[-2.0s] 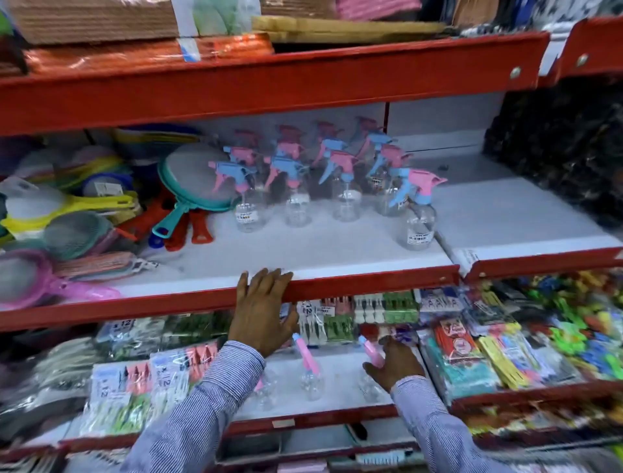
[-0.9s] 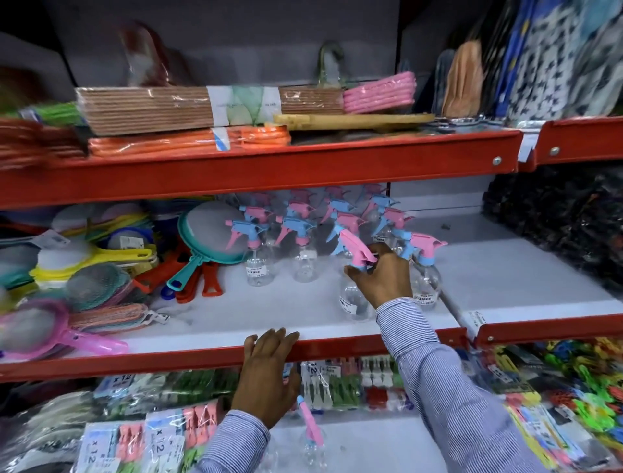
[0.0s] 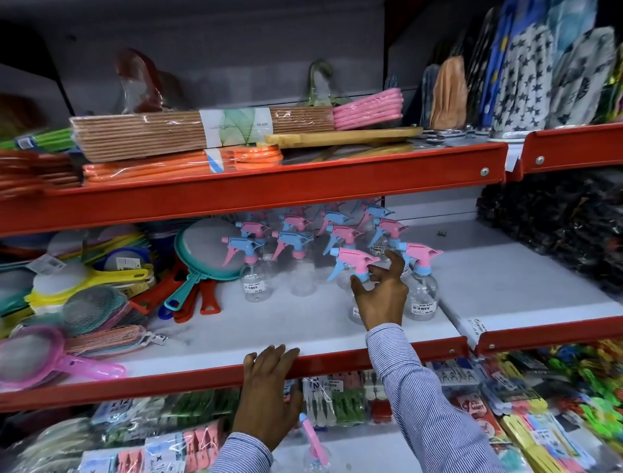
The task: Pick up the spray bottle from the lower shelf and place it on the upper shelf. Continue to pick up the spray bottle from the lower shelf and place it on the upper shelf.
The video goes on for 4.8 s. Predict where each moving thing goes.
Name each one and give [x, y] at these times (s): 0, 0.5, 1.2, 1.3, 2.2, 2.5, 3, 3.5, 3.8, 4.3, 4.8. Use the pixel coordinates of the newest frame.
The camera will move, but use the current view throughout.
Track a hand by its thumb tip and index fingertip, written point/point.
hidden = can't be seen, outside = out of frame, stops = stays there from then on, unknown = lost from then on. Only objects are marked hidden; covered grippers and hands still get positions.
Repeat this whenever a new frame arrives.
clear spray bottle with pink head: [317, 451] [317, 451] [317, 451] [317, 451] [277, 377] [285, 296] [291, 299] [300, 295] stops
left hand: [297, 388]/[298, 351] [297, 388]/[298, 350] [253, 393]/[252, 355] [254, 394]/[254, 355] [253, 401]/[254, 357] [253, 402]/[253, 358] [254, 401]/[255, 356] [252, 401]/[255, 358] [252, 400]/[254, 357] [253, 402]/[255, 357] [207, 402]/[211, 365]
right hand: [353, 279]/[386, 252] [356, 278]/[384, 250] [333, 409]/[340, 399] [310, 443]/[326, 423] [288, 355]/[294, 334] [292, 277]/[300, 268] [286, 286]/[302, 276] [296, 287]/[320, 264] [300, 284]/[326, 254] [297, 291]/[333, 255] [266, 436]/[273, 420]

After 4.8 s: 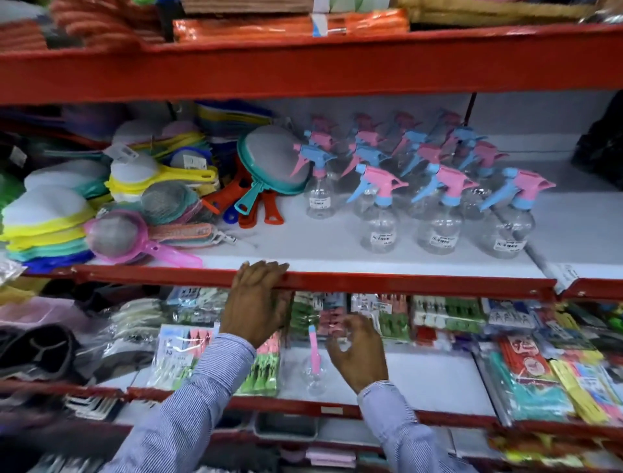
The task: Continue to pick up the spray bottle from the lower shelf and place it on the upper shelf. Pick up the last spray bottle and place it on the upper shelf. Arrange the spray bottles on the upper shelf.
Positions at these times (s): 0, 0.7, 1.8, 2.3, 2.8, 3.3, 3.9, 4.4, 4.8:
clear spray bottle with pink head: [315, 364] [323, 341] [316, 214] stops
left hand: [282, 300]/[284, 268] [282, 305]/[285, 267] [277, 305]/[286, 266] [288, 283]/[283, 252] [324, 246]/[311, 218] [318, 242]/[304, 214] [351, 245]/[346, 232] [380, 239]/[368, 220] [381, 237]/[366, 219]
right hand: [331, 337]/[338, 325] [322, 333]/[335, 330] [314, 202]/[336, 174] [330, 220]/[347, 198] [330, 243]/[339, 227] [327, 241]/[338, 226] [394, 244]/[407, 236] [392, 243]/[390, 225] [395, 239]/[401, 223]

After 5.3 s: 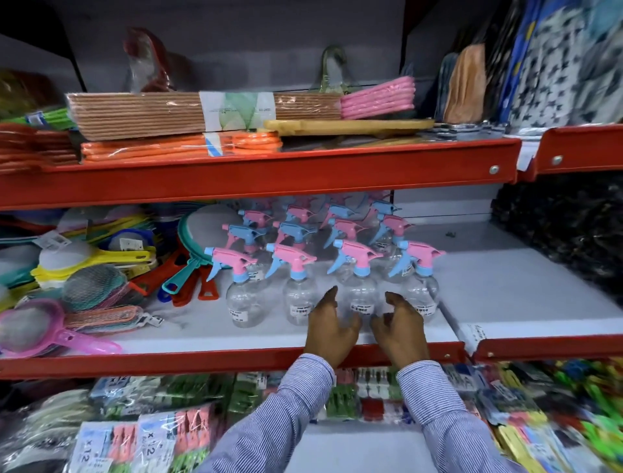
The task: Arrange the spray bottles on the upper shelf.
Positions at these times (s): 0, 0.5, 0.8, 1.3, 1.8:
left hand: [359, 313]/[339, 287] [359, 308]/[348, 293] [362, 307]/[353, 296] [409, 311]/[404, 293] [418, 306]/[407, 283]
right hand: [373, 314]/[383, 296] [375, 312]/[373, 293] [377, 311]/[375, 293] [441, 308]/[448, 287] [437, 307]/[430, 286]

